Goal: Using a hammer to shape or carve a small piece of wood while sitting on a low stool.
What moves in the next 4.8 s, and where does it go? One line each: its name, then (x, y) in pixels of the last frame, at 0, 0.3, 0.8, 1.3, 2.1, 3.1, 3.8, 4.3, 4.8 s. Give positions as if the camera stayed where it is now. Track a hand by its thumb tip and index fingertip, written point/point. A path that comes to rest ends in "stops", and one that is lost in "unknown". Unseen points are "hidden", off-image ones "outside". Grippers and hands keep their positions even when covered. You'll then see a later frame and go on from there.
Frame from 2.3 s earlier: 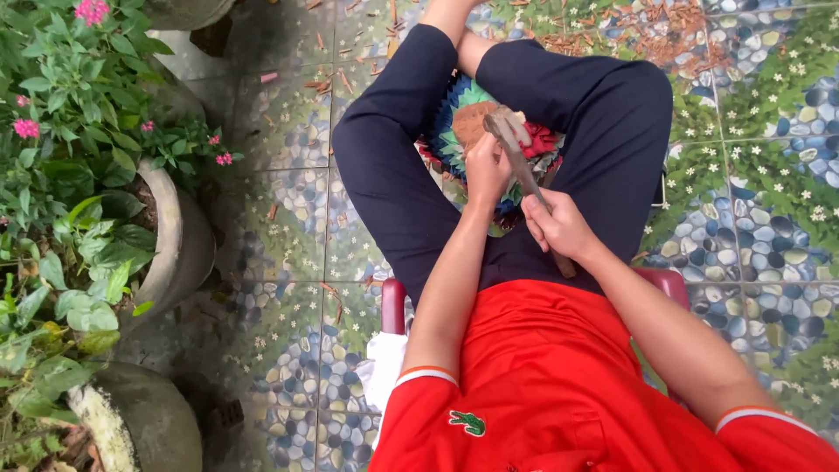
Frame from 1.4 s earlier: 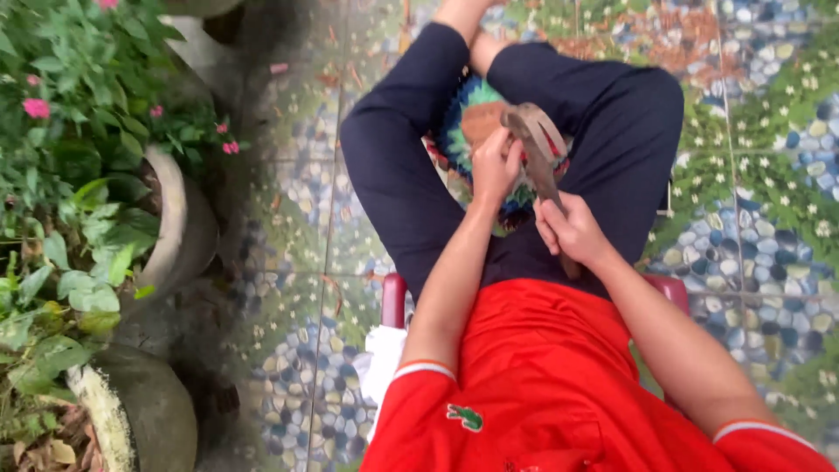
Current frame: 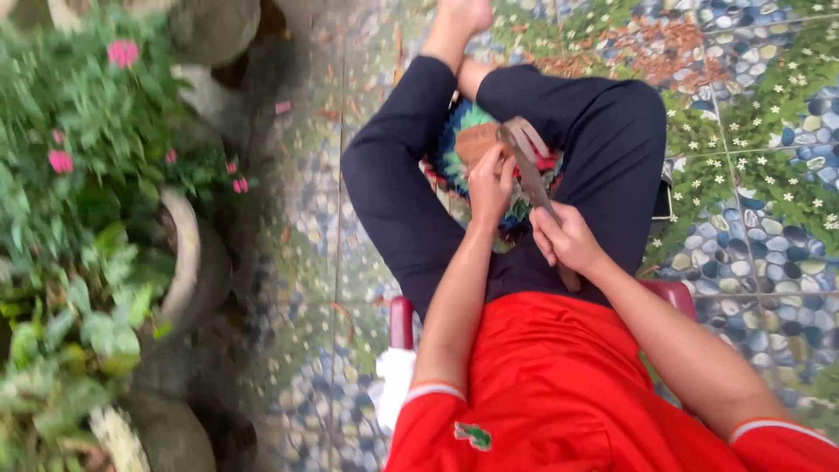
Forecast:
claw hammer with wooden handle: (534, 185) (536, 181) (542, 185) (527, 190) (546, 175) (525, 188) (533, 182) (534, 181) (514, 190)
left hand: (512, 156)/(511, 150) (515, 153)/(506, 141) (517, 154)/(509, 143) (506, 163)/(504, 160) (509, 154)/(499, 140) (493, 160)/(486, 144) (500, 152)/(494, 145) (499, 157)/(493, 145) (495, 162)/(494, 145)
right hand: (538, 206)/(538, 239) (531, 206)/(542, 243) (521, 220)/(541, 246) (516, 227)/(534, 244) (526, 214)/(549, 245) (519, 217)/(535, 240) (519, 217)/(542, 245) (522, 213)/(537, 232) (511, 225)/(526, 240)

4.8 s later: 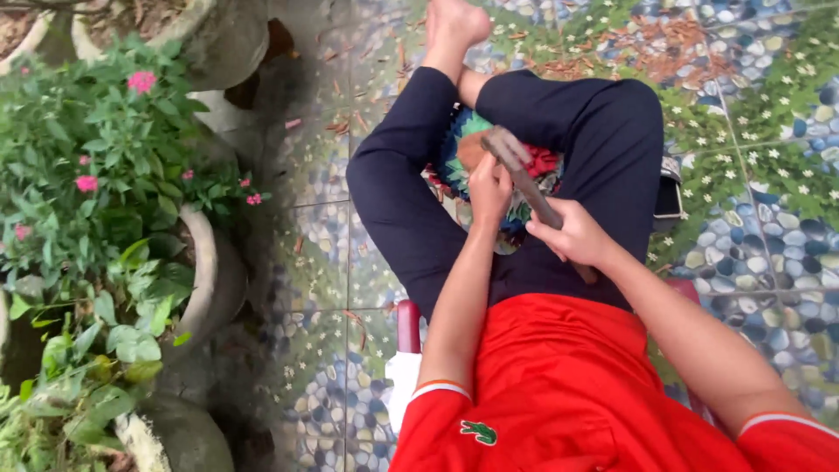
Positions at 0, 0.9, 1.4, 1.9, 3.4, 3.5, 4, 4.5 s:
claw hammer with wooden handle: (527, 187) (527, 195) (524, 195) (523, 194) (530, 185) (534, 184) (545, 182) (560, 168)
right hand: (526, 223)/(544, 237) (524, 228)/(543, 240) (521, 226)/(535, 239) (522, 228)/(536, 240) (529, 219)/(545, 233) (529, 217)/(544, 233) (530, 214)/(547, 237) (544, 206)/(561, 222)

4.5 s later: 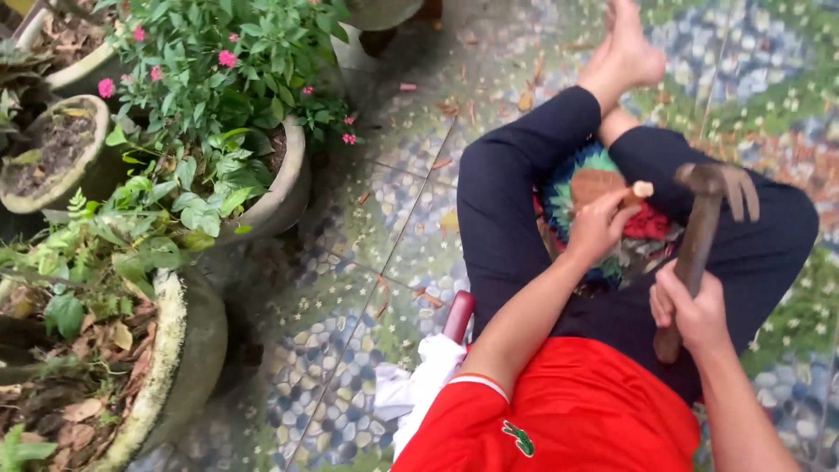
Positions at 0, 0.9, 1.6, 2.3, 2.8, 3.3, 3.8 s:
claw hammer with wooden handle: (697, 244) (677, 245) (684, 247) (665, 248) (688, 241) (714, 246) (689, 244)
small wooden-handled chisel: (633, 194) (627, 205) (640, 198) (630, 192) (629, 194) (615, 197) (601, 183)
left hand: (636, 208)/(634, 193) (637, 216)/(636, 196) (638, 213)/(638, 193) (633, 206)/(636, 188) (632, 207)/(632, 185) (641, 203)/(626, 205) (619, 186)/(601, 195)
right hand: (659, 270)/(668, 294) (643, 266)/(654, 303) (644, 272)/(653, 292) (637, 276)/(648, 293) (646, 266)/(656, 294) (683, 251)/(691, 271) (659, 258)/(669, 279)

